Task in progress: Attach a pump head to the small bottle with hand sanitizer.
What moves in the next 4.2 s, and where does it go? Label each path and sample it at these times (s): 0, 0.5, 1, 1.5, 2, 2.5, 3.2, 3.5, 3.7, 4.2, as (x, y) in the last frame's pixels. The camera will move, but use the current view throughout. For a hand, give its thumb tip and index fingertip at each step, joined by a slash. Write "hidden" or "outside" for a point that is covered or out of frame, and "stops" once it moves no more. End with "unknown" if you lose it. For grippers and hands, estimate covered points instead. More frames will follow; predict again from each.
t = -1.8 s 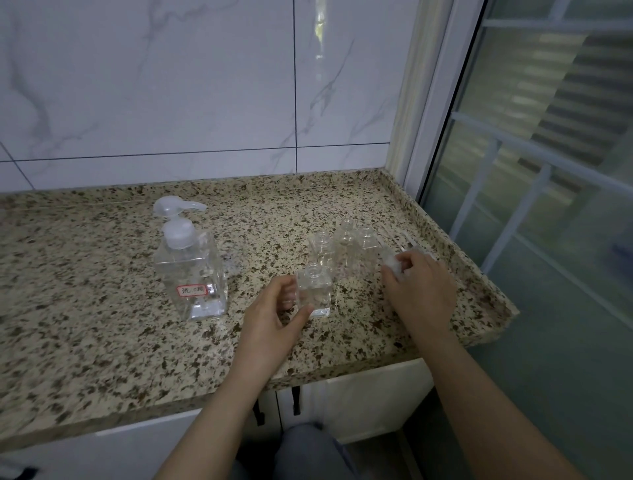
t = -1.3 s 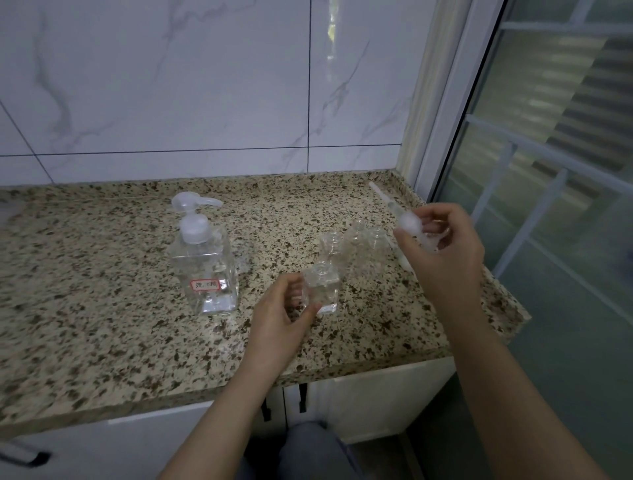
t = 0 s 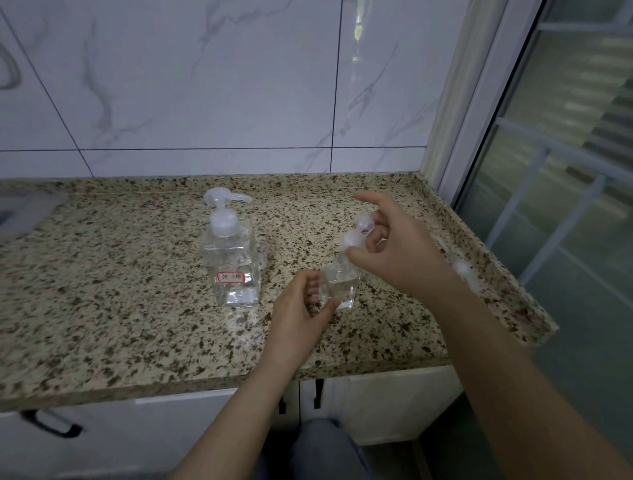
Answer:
small clear plastic bottle: (338, 285) (336, 286) (340, 287) (340, 287) (337, 287) (339, 288) (344, 292) (355, 295) (381, 302) (430, 268)
small white pump head: (356, 236) (342, 251) (342, 252) (342, 253) (341, 253) (345, 252) (351, 253) (358, 263) (388, 270) (438, 238)
left hand: (341, 300)/(327, 278) (342, 296)/(328, 278) (342, 298)/(330, 279) (342, 299)/(330, 281) (340, 300)/(330, 283) (345, 298)/(332, 283) (349, 302)/(335, 287) (351, 304)/(347, 279) (360, 315)/(357, 278) (346, 301)/(344, 274)
right hand: (349, 248)/(354, 191) (335, 264)/(341, 214) (357, 261)/(369, 234) (365, 280)/(369, 244) (339, 272)/(350, 232) (334, 268)/(342, 255) (333, 267)/(352, 258) (346, 299)/(348, 268) (370, 305)/(380, 276) (413, 265)/(437, 252)

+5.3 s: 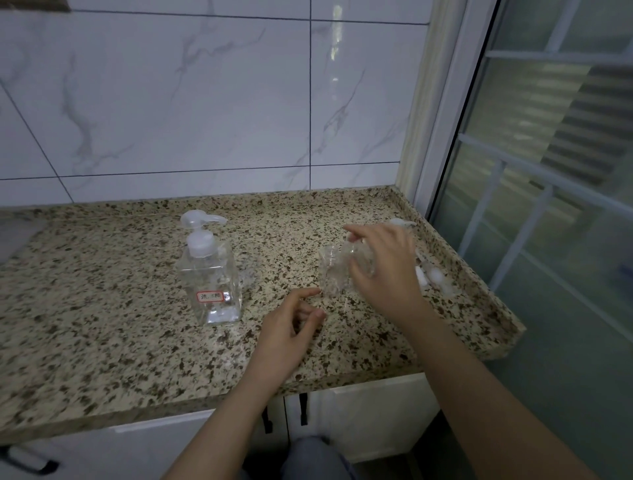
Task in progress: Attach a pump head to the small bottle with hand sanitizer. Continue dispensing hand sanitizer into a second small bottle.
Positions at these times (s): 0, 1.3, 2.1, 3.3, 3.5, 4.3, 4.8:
small clear plastic bottle: (336, 269) (283, 277) (233, 256) (245, 243) (246, 244) stops
left hand: (322, 311)/(322, 292) (274, 306)/(269, 272) (200, 168)/(213, 161) (236, 176)/(237, 186) (238, 179)/(237, 189) (243, 182)/(240, 193) (241, 183)/(239, 197)
right hand: (349, 254)/(346, 226) (291, 270)/(287, 268) (236, 265)/(238, 237) (243, 258)/(250, 234) stops

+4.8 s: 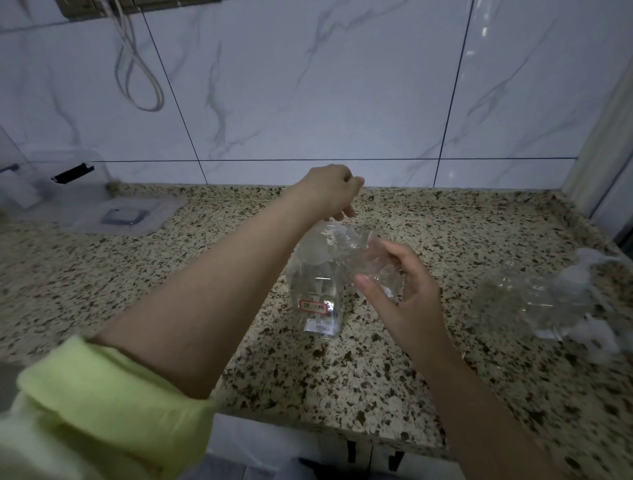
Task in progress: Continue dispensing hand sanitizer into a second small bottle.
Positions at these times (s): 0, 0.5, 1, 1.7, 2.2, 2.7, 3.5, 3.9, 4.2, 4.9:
left hand: (362, 179)/(357, 195) (369, 185)/(366, 210) (370, 175)/(362, 204) (366, 171)/(358, 210) (365, 174)/(359, 209) (365, 177)/(361, 214) (365, 178)/(364, 213) (365, 177)/(364, 213) (366, 180)/(363, 214) (364, 178)/(359, 211)

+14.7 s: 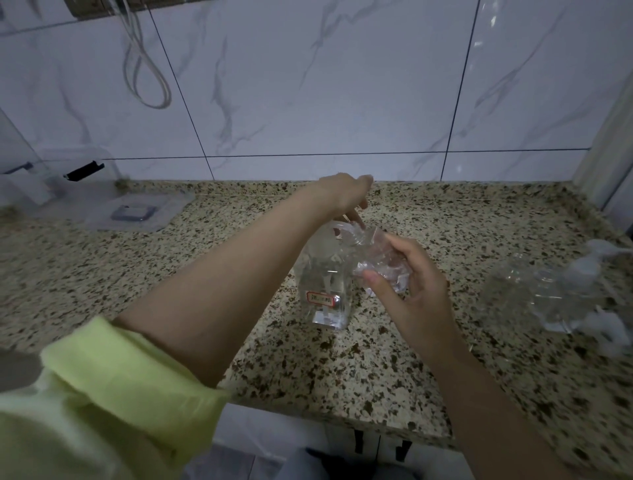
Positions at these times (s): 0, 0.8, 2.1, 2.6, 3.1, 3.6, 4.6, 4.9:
left hand: (365, 175)/(366, 211) (364, 171)/(364, 203) (368, 175)/(366, 214) (365, 173)/(364, 211) (365, 176)/(362, 210) (366, 175)/(355, 196) (366, 172)/(366, 204) (368, 180)/(366, 212)

